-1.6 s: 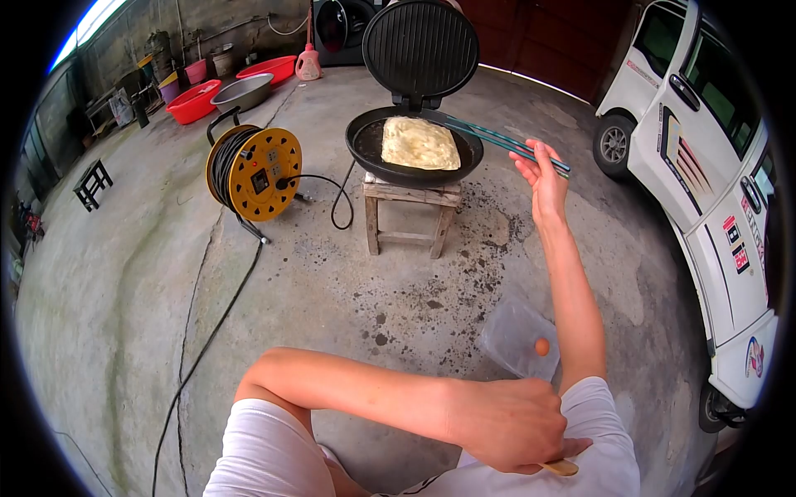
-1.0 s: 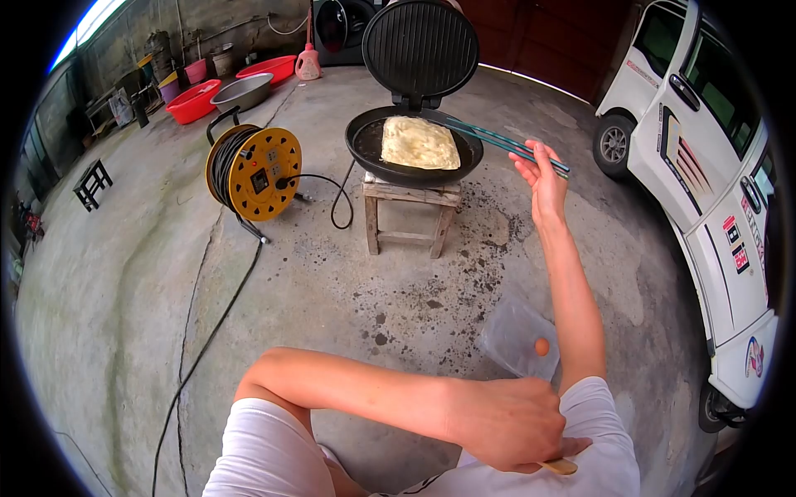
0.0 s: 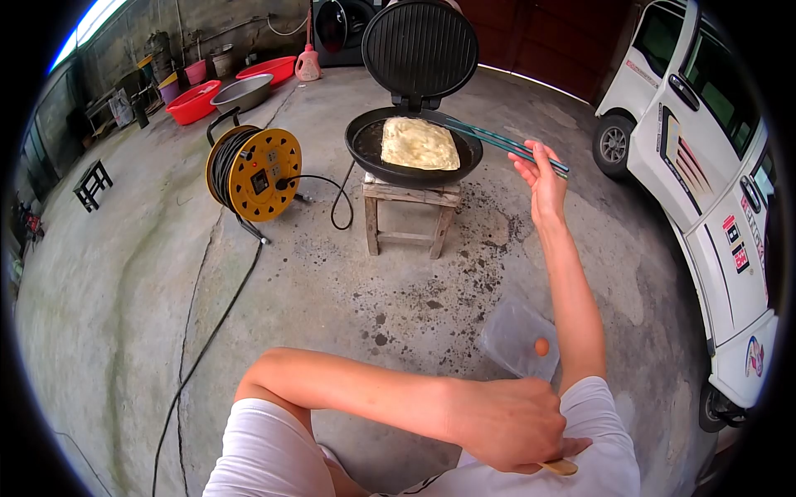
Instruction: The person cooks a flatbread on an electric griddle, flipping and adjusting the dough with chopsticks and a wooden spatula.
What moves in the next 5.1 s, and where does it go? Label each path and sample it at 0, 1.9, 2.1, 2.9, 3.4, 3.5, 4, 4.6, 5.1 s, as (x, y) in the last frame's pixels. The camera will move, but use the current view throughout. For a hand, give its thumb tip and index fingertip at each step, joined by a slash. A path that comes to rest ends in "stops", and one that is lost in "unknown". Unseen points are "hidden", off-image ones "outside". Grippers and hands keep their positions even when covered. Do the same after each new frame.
pair of teal chopsticks: (504, 142) (504, 143) (504, 143) (503, 142) (491, 134) (457, 118) (381, 130) (365, 150) (430, 112)
wooden spatula: (558, 467) (558, 467) (559, 468) (560, 467) (564, 465) (563, 461) (357, 466) (314, 445) (309, 465)
square flatbread: (419, 144) (419, 144) (419, 144) (419, 144) (419, 144) (419, 144) (396, 146) (372, 133) (421, 130)
left hand: (540, 468)/(593, 431) (540, 467)/(592, 432) (539, 467)/(591, 432) (537, 468)/(591, 431) (535, 461)/(587, 428) (529, 454)/(572, 420) (343, 436)/(344, 413) (311, 419)/(313, 393) (309, 434)/(308, 406)

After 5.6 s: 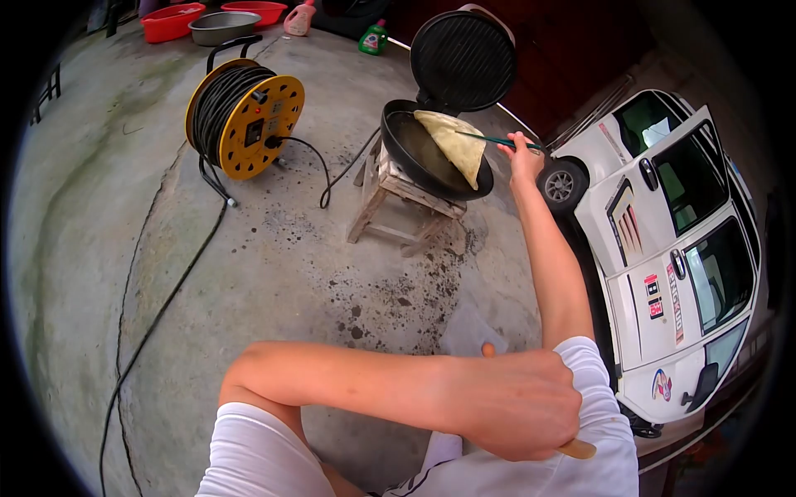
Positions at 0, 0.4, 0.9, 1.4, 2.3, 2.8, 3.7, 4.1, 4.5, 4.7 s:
pair of teal chopsticks: (495, 140) (474, 133) (467, 137) (483, 169) (465, 131) (502, 140) (500, 174) (495, 160) (508, 174) (501, 176)
wooden spatula: (576, 449) (573, 448) (569, 436) (567, 428) (575, 433) stops
square flatbread: (456, 145) (440, 157) (453, 160) (453, 159) (453, 152) (451, 135) (455, 161) (446, 155) stops
left hand: (541, 441)/(533, 420) (541, 437)/(534, 420) (531, 424)/(520, 411) (534, 420)/(523, 405) (538, 425)/(529, 412) (539, 428)/(527, 412) (544, 421)/(532, 406) (541, 421)/(530, 406) (541, 422)/(530, 405) (548, 422)/(539, 407)
right hand: (517, 133)/(510, 136) (495, 119)/(486, 126) (478, 126)/(472, 131) (494, 157)/(486, 163) (482, 118)/(478, 123) (526, 142)/(520, 144) (523, 161)/(513, 165) (514, 149)/(504, 155) (526, 161)/(516, 167) (520, 161)/(510, 168)

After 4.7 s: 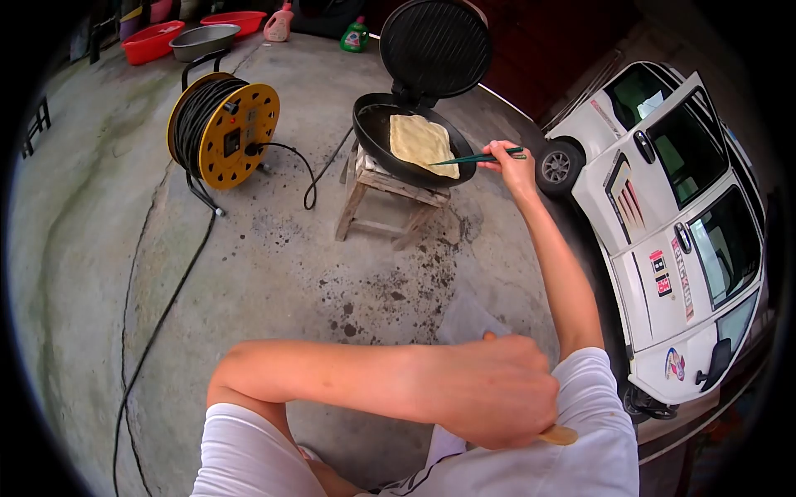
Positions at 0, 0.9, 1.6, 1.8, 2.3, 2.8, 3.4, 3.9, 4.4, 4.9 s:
pair of teal chopsticks: (476, 158) (510, 164) (525, 141) (534, 133) (548, 144) (554, 147) (551, 151) (554, 153) (556, 153) (560, 154)
wooden spatula: (557, 435) (594, 412) (588, 429) (589, 425) (528, 298) (485, 294) (500, 281) (504, 284) (505, 269) (497, 270)
left hand: (523, 423)/(513, 406) (577, 416)/(602, 391) (567, 433)/(603, 393) (566, 425)/(608, 387) (521, 300)/(554, 269) (506, 272)/(517, 262) (526, 228)/(522, 228) (534, 232)/(526, 237) (526, 219)/(525, 232) (532, 242)/(520, 239)
right hand: (494, 140)/(485, 148) (535, 158)/(519, 155) (556, 162)/(541, 153) (563, 164)/(550, 155) (575, 169)/(561, 159) (580, 173)/(566, 163) (578, 165)/(561, 157) (581, 166)/(564, 159) (583, 168)/(566, 160) (587, 170)/(570, 161)

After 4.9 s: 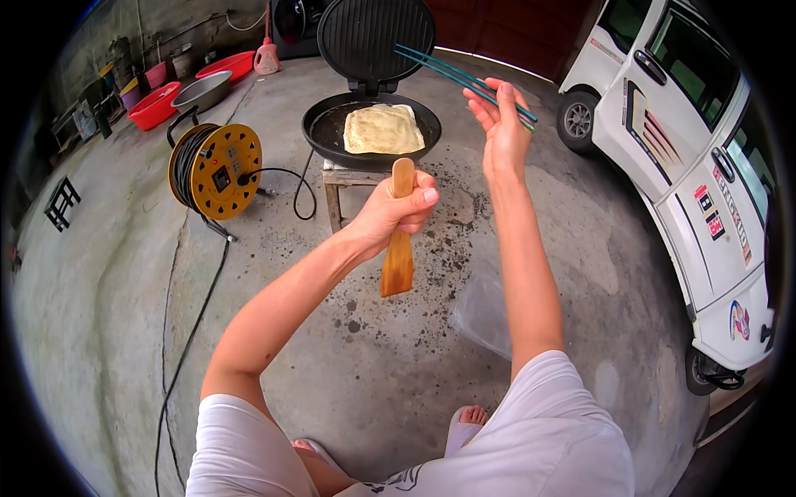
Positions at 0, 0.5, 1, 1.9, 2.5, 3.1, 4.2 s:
pair of teal chopsticks: (466, 80) (468, 78) (458, 94) (441, 134) (447, 134) (445, 133) (380, 106)
wooden spatula: (399, 236) (391, 247) (449, 248) (538, 387) (542, 401) (543, 403) (501, 372)
square flatbread: (382, 129) (382, 129) (382, 129) (382, 129) (382, 129) (382, 129) (358, 133)
left hand: (437, 192)/(428, 193) (446, 221)/(442, 219) (457, 278)/(458, 268) (525, 403)/(544, 388) (532, 417)/(535, 401) (533, 420)/(531, 403) (475, 386)/(490, 375)
right hand: (509, 84)/(488, 83) (511, 82)/(490, 83) (494, 89)/(478, 91) (456, 119)/(448, 125) (461, 120)/(453, 127) (459, 119)/(452, 126) (382, 90)/(380, 98)

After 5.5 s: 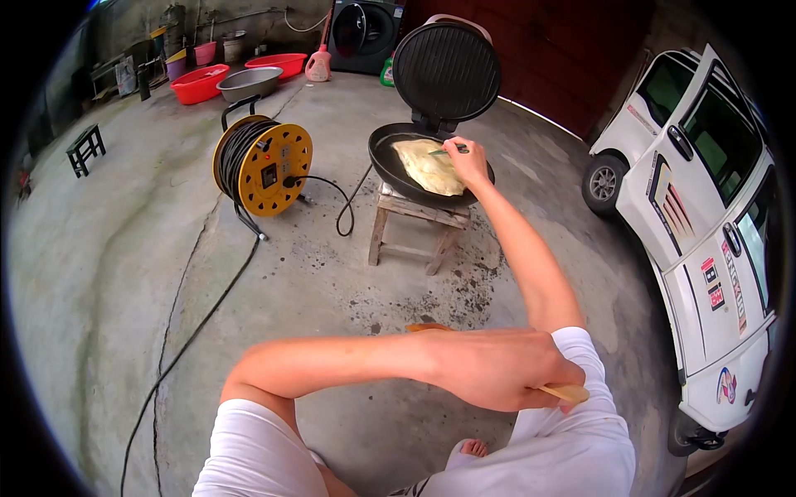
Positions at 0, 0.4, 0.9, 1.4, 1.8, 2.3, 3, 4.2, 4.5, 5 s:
pair of teal chopsticks: (449, 149) (489, 165) (476, 175) (501, 192) (513, 181) (515, 188) (547, 158) (573, 168) (575, 168) hidden
wooden spatula: (563, 393) (562, 402) (575, 402) (500, 344) (498, 361) (495, 351) (543, 243) (560, 282) stops
square flatbread: (428, 166) (445, 170) (444, 170) (454, 172) stops
left hand: (543, 406)/(556, 397) (545, 414)/(554, 402) (557, 413)/(571, 402) (565, 433)/(592, 421) (559, 452)/(590, 444) (556, 442)/(581, 430) (561, 263)/(543, 264) (575, 291)/(549, 290) (569, 292)/(550, 292) (563, 295)/(551, 293)
right hand: (446, 140)/(446, 146) (491, 148)/(489, 158) (489, 159)/(481, 168) (516, 176)/(505, 182) (528, 171)/(518, 175) (528, 179)/(518, 183) (587, 176)/(565, 165) (611, 208)/(596, 186) (612, 210)/(595, 187) unknown

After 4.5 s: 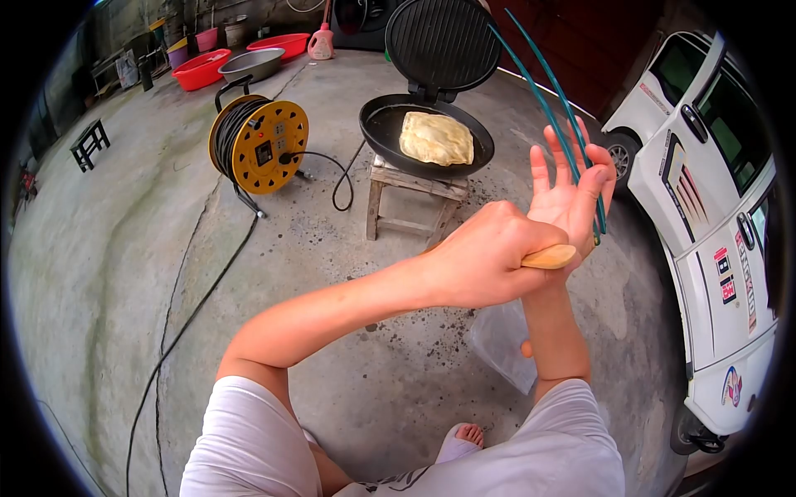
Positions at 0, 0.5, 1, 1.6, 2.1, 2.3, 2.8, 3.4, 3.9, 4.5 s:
left hand: (557, 270)/(535, 269) (551, 273)/(536, 270) (555, 276)/(542, 272) (566, 273)/(536, 270) (571, 275)/(534, 271) (573, 276)/(535, 272) (559, 281)/(550, 276) stops

